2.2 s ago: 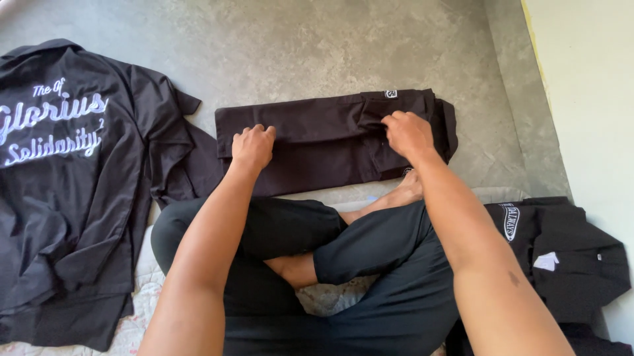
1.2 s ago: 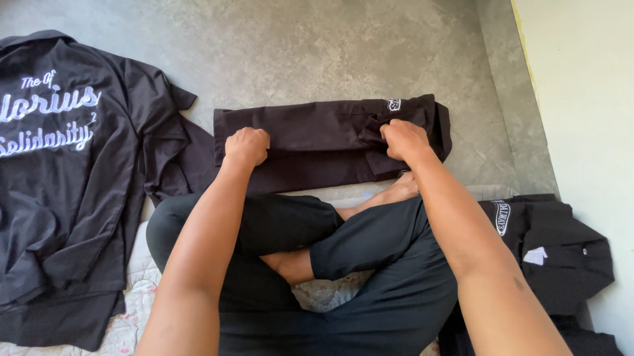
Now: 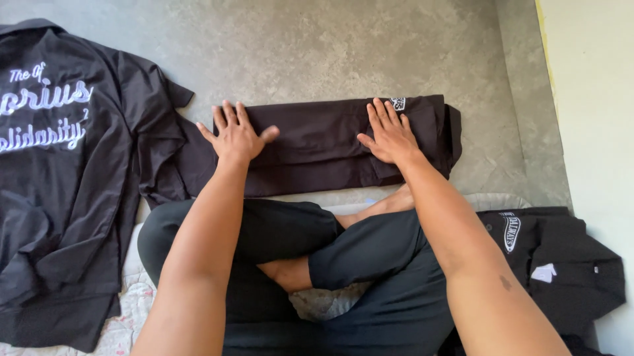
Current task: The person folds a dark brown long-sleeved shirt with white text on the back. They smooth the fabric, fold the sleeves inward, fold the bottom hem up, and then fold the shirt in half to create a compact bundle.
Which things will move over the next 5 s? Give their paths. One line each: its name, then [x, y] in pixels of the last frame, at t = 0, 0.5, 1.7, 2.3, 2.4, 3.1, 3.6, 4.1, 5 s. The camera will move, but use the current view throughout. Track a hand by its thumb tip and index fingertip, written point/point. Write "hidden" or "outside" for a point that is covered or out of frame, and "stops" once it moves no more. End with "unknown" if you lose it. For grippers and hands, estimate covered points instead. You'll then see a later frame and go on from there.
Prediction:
dark brown button-up shirt: [337, 145] [334, 144] [336, 144] [332, 145] [331, 145] [341, 141] [343, 142] [344, 139] [348, 138]
left hand: [275, 131]/[237, 104] [220, 113]/[214, 110] [365, 137]/[355, 107] [258, 133]/[237, 106] [257, 133]/[236, 107] [294, 116]/[274, 90] [383, 126]/[371, 119] [375, 115]/[376, 113] [428, 126]/[425, 87]
right hand: [358, 135]/[370, 108] [355, 134]/[368, 105] [358, 138]/[370, 104] [357, 138]/[370, 106] [355, 139]/[369, 106] [461, 121]/[464, 107] [439, 126]/[443, 117] [444, 122]/[448, 119] [444, 110]/[449, 102]

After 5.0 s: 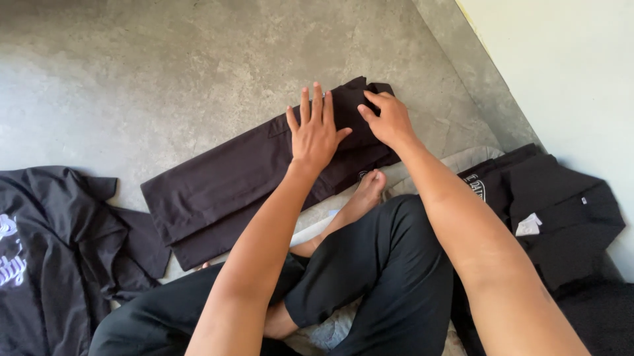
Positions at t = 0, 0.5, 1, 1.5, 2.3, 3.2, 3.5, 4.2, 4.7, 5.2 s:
dark brown button-up shirt: [275, 173] [277, 174] [276, 172] [274, 173] [272, 172] [274, 180] [268, 182] [270, 182] [274, 171] [286, 157]
left hand: [350, 130]/[328, 93] [356, 130]/[340, 98] [345, 128]/[337, 98] [345, 127]/[331, 97] [321, 140]/[290, 108] [181, 193]/[147, 176] [161, 225]/[131, 211] [185, 241]/[150, 237] [181, 228]/[169, 227] [192, 217]/[181, 221]
right hand: [361, 105]/[366, 93] [362, 114]/[366, 98] [323, 122]/[324, 98] [324, 117]/[347, 85] [320, 138]/[344, 87] [308, 154]/[334, 96] [306, 156]/[315, 96] [295, 191]/[317, 148] [287, 159]/[312, 123] [295, 155]/[315, 127]

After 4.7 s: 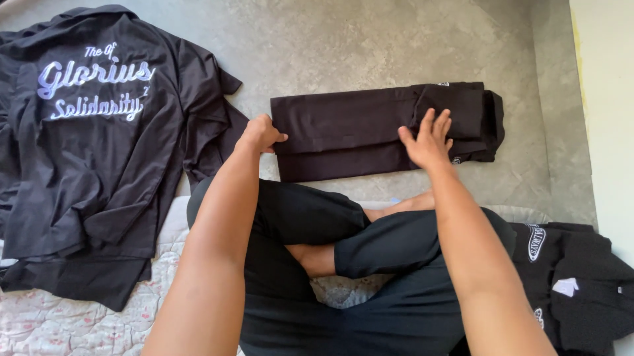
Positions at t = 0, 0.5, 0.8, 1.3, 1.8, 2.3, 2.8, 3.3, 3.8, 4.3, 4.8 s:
dark brown button-up shirt: [384, 132] [395, 128] [395, 126] [395, 123] [399, 123] [398, 123] [409, 121] stops
left hand: [285, 138]/[272, 134] [295, 135]/[281, 135] [301, 128]/[285, 132] [305, 127]/[290, 128] [306, 129]/[294, 119] [308, 132]/[292, 122] [327, 131]/[319, 113] [330, 140]/[325, 127] [323, 146]/[321, 140] [333, 149]/[332, 129] [334, 154]/[332, 131]
right hand: [402, 126]/[432, 112] [403, 130]/[424, 119] [373, 138]/[384, 116] [320, 146]/[322, 131] [322, 146]/[322, 131] [324, 141]/[321, 126] [326, 134]/[323, 132] [344, 136]/[347, 132] [341, 141]/[352, 130] [344, 143]/[359, 127] [347, 143]/[339, 130]

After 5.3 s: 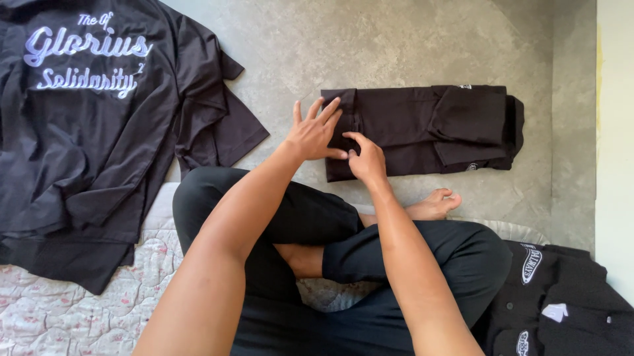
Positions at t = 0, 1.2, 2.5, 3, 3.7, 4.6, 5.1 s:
dark brown button-up shirt: [421, 131] [421, 129] [422, 133] [420, 131] [406, 135] [386, 133] [388, 132]
left hand: [347, 158]/[339, 113] [327, 133]/[318, 120] [349, 111]/[345, 119] [349, 122]/[336, 121] [326, 130]/[331, 122] [319, 117]/[327, 118] [332, 115]/[326, 120]
right hand: [350, 151]/[343, 134] [354, 146]/[355, 135] [355, 131]/[355, 130] [373, 137]/[376, 138] [357, 139]/[362, 139] [348, 144]/[350, 153] [396, 141]/[397, 143]

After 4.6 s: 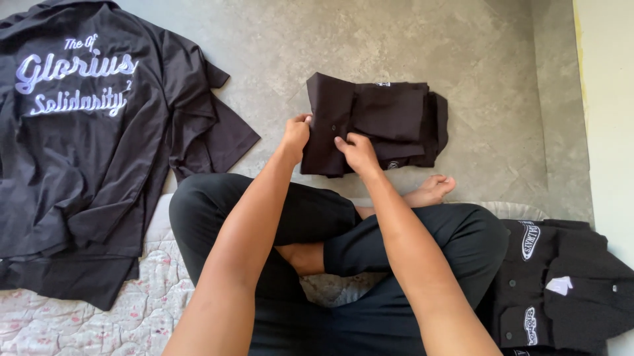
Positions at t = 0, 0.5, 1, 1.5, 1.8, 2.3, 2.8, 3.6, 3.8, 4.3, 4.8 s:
dark brown button-up shirt: [374, 127] [376, 125] [356, 126] [360, 127] [353, 126] [346, 126] [349, 127] [341, 126] stops
left hand: [307, 117]/[315, 117] [319, 113]/[314, 119] [302, 108]/[304, 109] [304, 107]/[314, 106] [308, 112]/[309, 111] [306, 108]/[299, 113] [310, 113]/[302, 113] [305, 114]/[292, 106] [304, 124]/[290, 105] [309, 125]/[287, 103] [341, 121]/[325, 91]
right hand: [338, 141]/[341, 149] [385, 134]/[386, 135] [351, 135]/[356, 136] [383, 131]/[386, 132] [375, 131]/[380, 132] [380, 132]/[381, 132] [387, 135]/[384, 135] [383, 132]/[391, 130] [381, 134]/[390, 131] [330, 146]/[350, 115] [309, 163]/[326, 132]

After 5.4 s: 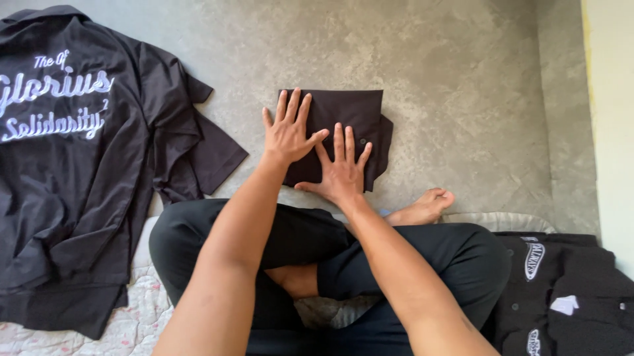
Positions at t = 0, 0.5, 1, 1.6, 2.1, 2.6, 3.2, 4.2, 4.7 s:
dark brown button-up shirt: [332, 138] [346, 133] [362, 129] [362, 129] [345, 123] [339, 122] [335, 117] [333, 138] [332, 167]
left hand: [329, 131]/[310, 97] [312, 142]/[296, 110] [303, 163]/[287, 116] [336, 202]/[350, 158] [321, 185]/[319, 142] [330, 187]/[333, 143] [324, 165]/[338, 141] [293, 124]/[293, 124] [298, 144]/[292, 145]
right hand: [298, 188]/[316, 140] [312, 169]/[330, 128] [326, 167]/[348, 123] [390, 157]/[411, 159] [382, 170]/[402, 174] [357, 171]/[384, 167] [342, 161]/[357, 160] [368, 159]/[387, 128] [382, 145]/[383, 145]

